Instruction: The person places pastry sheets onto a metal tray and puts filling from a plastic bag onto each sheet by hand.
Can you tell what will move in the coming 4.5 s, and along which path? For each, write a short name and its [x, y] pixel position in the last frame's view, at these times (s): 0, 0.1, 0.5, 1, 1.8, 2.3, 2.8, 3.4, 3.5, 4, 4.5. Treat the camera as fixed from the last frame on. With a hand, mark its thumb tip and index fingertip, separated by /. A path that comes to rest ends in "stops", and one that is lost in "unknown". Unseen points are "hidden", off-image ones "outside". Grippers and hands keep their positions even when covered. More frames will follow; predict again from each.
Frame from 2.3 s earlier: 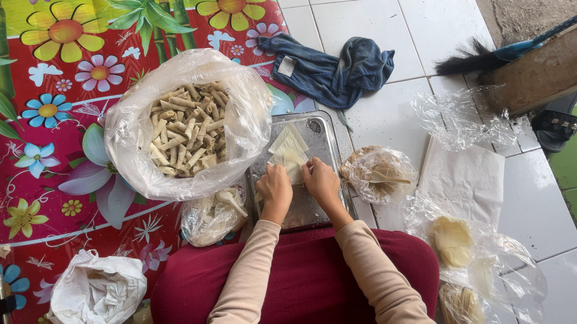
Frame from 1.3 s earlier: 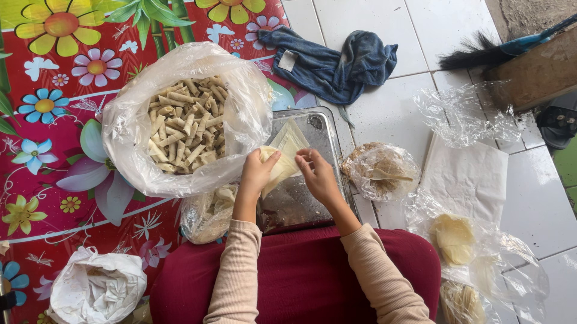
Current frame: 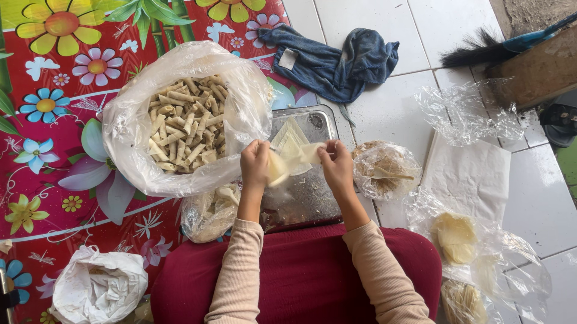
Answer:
stack of triangular pastry sheets: [275, 169] [278, 178] [276, 180] [273, 184] [279, 197] [279, 190] [285, 202] [264, 206] [296, 208] [281, 183] [275, 201]
thin triangular pastry sheet: [306, 155] [308, 148] [299, 153] [294, 152] [294, 152] hidden hidden hidden hidden hidden hidden
left hand: [268, 140]/[270, 153] [277, 145]/[277, 158] [282, 169]/[269, 159] [265, 159]/[262, 160] [284, 178]/[275, 168] [289, 161]/[280, 167] [288, 182]/[278, 182] [283, 178]/[285, 183] [286, 179]/[288, 184] [282, 157]/[272, 161] [280, 174]/[284, 169]
right hand: [320, 149]/[321, 147] [318, 148]/[320, 147] [316, 148]/[314, 146] [307, 160]/[307, 158] [302, 177]/[302, 176] [311, 168]/[310, 167] [309, 178]/[312, 175] [314, 172]/[322, 169] [315, 169]/[321, 169] [312, 170]/[322, 160] [311, 169]/[306, 170]

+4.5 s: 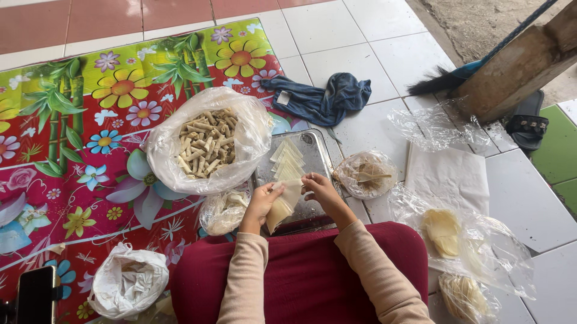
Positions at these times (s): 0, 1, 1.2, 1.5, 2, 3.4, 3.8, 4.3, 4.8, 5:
stack of triangular pastry sheets: [279, 210] [281, 222] [282, 222] [283, 229] [282, 221] [283, 215] [284, 214] [280, 207] [289, 208] [289, 210]
left hand: [281, 186]/[285, 184] [282, 199]/[273, 196] [279, 199]/[272, 197] [289, 212]/[284, 212] [278, 199]/[269, 197] [278, 194]/[274, 197] [277, 195]/[273, 196] [274, 181]/[270, 189] [282, 194]/[285, 186] [281, 195]/[284, 191]
right hand: [305, 179]/[301, 181] [304, 192]/[310, 194] [299, 207]/[308, 201] [301, 192]/[302, 187] [304, 179]/[303, 181] [300, 199]/[306, 194] [305, 192]/[307, 187] [296, 188]/[299, 182] [298, 193]/[298, 187] [302, 195]/[303, 184]

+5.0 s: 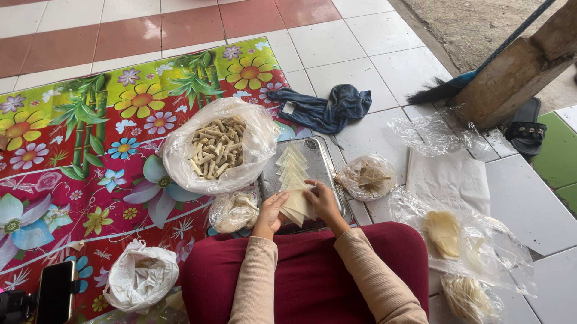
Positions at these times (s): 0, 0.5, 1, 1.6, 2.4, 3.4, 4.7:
stack of triangular pastry sheets: [294, 209] [275, 203] [284, 211] [283, 209] [287, 212] [290, 222] [291, 220]
thin triangular pastry sheet: hidden [298, 196] [291, 185] [296, 188] [291, 185] [295, 191] [294, 191]
left hand: [286, 194]/[289, 191] [266, 193]/[266, 191] [276, 183]/[292, 191] [283, 187]/[286, 182] [291, 192]/[296, 193] [292, 204]/[282, 209] [287, 203]/[281, 204]
right hand: [306, 193]/[307, 184] [310, 189]/[309, 187] [299, 193]/[297, 192] [305, 183]/[305, 179] [304, 185]/[304, 177] [306, 197]/[310, 191] [312, 200]/[312, 199]

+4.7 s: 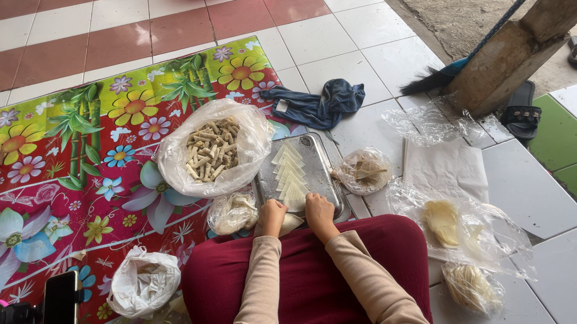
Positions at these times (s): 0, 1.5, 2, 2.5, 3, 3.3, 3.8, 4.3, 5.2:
stack of triangular pastry sheets: [291, 223] hidden [279, 219] [283, 224] [284, 226] [286, 223] [287, 223] [291, 225] [279, 215]
left hand: [287, 206]/[281, 208] [285, 204]/[287, 201] [286, 198]/[280, 199] [292, 207]/[288, 200] [290, 214]/[283, 205] [290, 210]/[282, 207] [290, 210]/[282, 208] [292, 208]/[283, 212] [275, 195]/[271, 201]
right hand: [312, 203]/[311, 201] [307, 202]/[305, 202] [307, 197]/[307, 194] [296, 223]/[296, 221] [301, 210]/[307, 209] [304, 210]/[308, 210] [310, 201]/[314, 200] [304, 207]/[309, 204] [303, 197]/[307, 196]

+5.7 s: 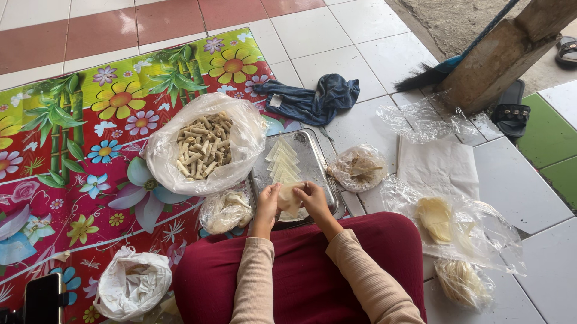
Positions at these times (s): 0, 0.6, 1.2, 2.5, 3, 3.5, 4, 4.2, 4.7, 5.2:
stack of triangular pastry sheets: [289, 195] [290, 195] [314, 177] [456, 245] stops
small plastic bag of pale filling: [225, 212] [225, 212] [225, 212] [225, 212] [218, 214] [220, 211] [216, 209] [215, 211] [224, 215] [226, 198]
small plastic spoon: [241, 202] [241, 202] [241, 202] [241, 202] [241, 202] [232, 196] [236, 186] [230, 196] [229, 209] [243, 206]
left hand: [277, 184]/[282, 186] [277, 193]/[281, 183] [270, 190]/[270, 186] [191, 203]/[192, 202] [211, 220]/[214, 217] [219, 209]/[217, 210] [213, 203]/[212, 204] [206, 212]/[192, 212] [212, 202]/[206, 205] [216, 189]/[210, 178]
right hand: [295, 190]/[295, 188] [301, 184]/[302, 181] [328, 175]/[328, 170] [316, 159]/[313, 155] [261, 215]/[254, 204] [249, 193]/[248, 190] [256, 184]/[254, 182] [242, 201]/[242, 198] [247, 220]/[238, 211] [257, 217]/[252, 206]

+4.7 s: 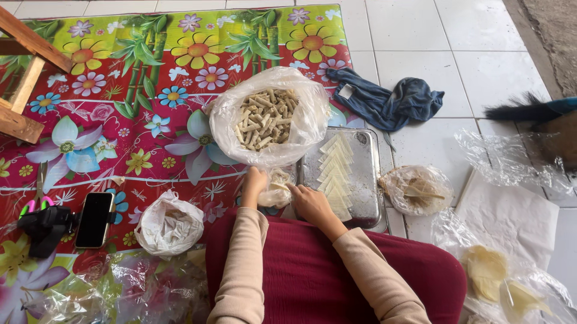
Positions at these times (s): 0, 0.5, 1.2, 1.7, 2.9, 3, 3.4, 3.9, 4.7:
small plastic bag of pale filling: [275, 187] [286, 175] [297, 174] [289, 174] [290, 173] [289, 171] [291, 169] stops
small plastic spoon: [284, 185] [297, 185] [311, 177] [296, 180] [292, 177] [291, 176] [295, 175] stops
left hand: [263, 169]/[257, 170] [273, 160]/[269, 147] [293, 175]/[279, 153] [280, 165]/[273, 151] [276, 169]/[272, 159] [276, 165]/[274, 154] [278, 163]/[274, 152] stops
right hand: [295, 199]/[289, 188] [306, 199]/[304, 187] [316, 178]/[319, 172] [302, 186]/[302, 180] [304, 189]/[301, 180] [304, 189]/[301, 180] [305, 188]/[302, 180] [308, 182]/[306, 173] [308, 182]/[303, 173]

